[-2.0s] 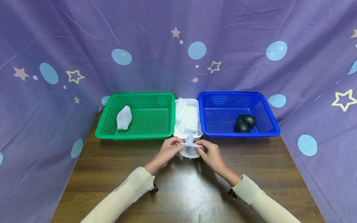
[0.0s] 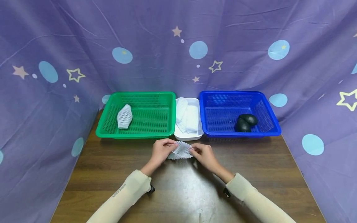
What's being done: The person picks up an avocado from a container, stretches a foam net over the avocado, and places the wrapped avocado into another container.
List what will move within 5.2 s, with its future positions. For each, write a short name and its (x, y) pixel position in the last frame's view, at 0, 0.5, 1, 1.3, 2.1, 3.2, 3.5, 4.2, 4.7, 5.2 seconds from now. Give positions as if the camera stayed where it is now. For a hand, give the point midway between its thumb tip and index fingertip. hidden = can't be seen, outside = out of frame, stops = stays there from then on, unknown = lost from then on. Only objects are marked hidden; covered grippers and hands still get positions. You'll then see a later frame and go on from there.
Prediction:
dark green avocado: hidden (201, 154) (202, 152) (201, 152) (202, 152) (203, 150) (204, 150) (210, 147) (204, 146) (197, 148)
left hand: (173, 145) (174, 145) (175, 145) (175, 144) (178, 146) (177, 146) (177, 146) (178, 146) stops
right hand: (185, 149) (194, 143) (195, 151) (195, 152) (195, 153) (195, 150) (197, 149) (205, 146) (197, 146) (190, 148)

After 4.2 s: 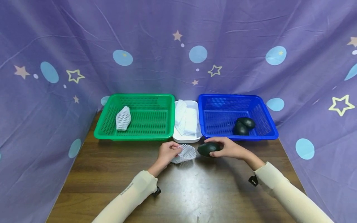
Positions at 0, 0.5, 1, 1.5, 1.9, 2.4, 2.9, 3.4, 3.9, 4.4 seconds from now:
dark green avocado: (209, 149) (202, 149) (196, 150) (195, 150) (197, 149) (199, 150) (198, 153) (196, 152) stops
left hand: (177, 149) (178, 149) (179, 148) (181, 147) (187, 148) (186, 148) (187, 153) stops
right hand: (203, 148) (196, 149) (189, 150) (188, 150) (189, 148) (189, 150) (190, 154) (189, 154) (190, 155) (190, 150)

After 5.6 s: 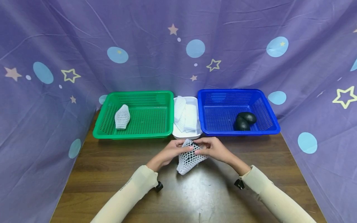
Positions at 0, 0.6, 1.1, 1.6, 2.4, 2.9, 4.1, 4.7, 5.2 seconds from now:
white foam net sleeve: (190, 157) (190, 154) (191, 151) (192, 151) (194, 147) (195, 139) (192, 137) (191, 140) (190, 140)
dark green avocado: (191, 152) (191, 151) (191, 149) (192, 150) (194, 146) (195, 139) (192, 138) (191, 140) (190, 140)
left hand: (188, 147) (187, 142) (186, 139) (184, 139) (189, 144) (186, 142) (184, 134) stops
right hand: (190, 148) (193, 141) (191, 144) (192, 143) (192, 140) (196, 135) (191, 146) (188, 148) (187, 147)

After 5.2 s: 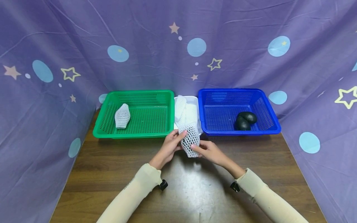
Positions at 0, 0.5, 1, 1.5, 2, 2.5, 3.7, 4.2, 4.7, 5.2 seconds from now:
white foam net sleeve: (190, 139) (190, 137) (183, 121) (182, 122) (176, 118) (174, 113) (160, 100) (151, 95) (143, 102) (138, 108)
dark green avocado: (190, 139) (190, 137) (184, 122) (183, 122) (177, 118) (174, 113) (161, 101) (151, 96) (143, 102) (138, 110)
left hand: (182, 132) (184, 133) (177, 119) (175, 117) (170, 114) (168, 111) (155, 99) (145, 92) (140, 98) (132, 103)
right hand: (187, 147) (188, 145) (190, 136) (195, 127) (210, 107) (226, 104) (238, 125) (235, 124) stops

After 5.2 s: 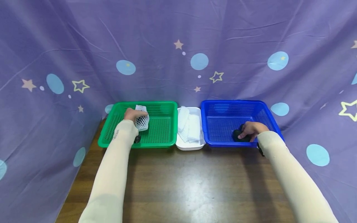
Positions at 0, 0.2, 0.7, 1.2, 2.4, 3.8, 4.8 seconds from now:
left hand: (136, 114) (136, 116) (136, 118) (137, 121) (138, 121) (182, 116) (186, 130)

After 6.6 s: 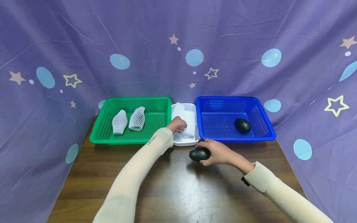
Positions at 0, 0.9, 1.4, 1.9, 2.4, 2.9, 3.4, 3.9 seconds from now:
dark green avocado: (200, 154) (197, 162) stops
left hand: (180, 125) (181, 127) (181, 128) (180, 126) (181, 125) (181, 125) (178, 127) (177, 136)
right hand: (194, 156) (191, 162) (190, 163) (190, 163) (190, 162) stops

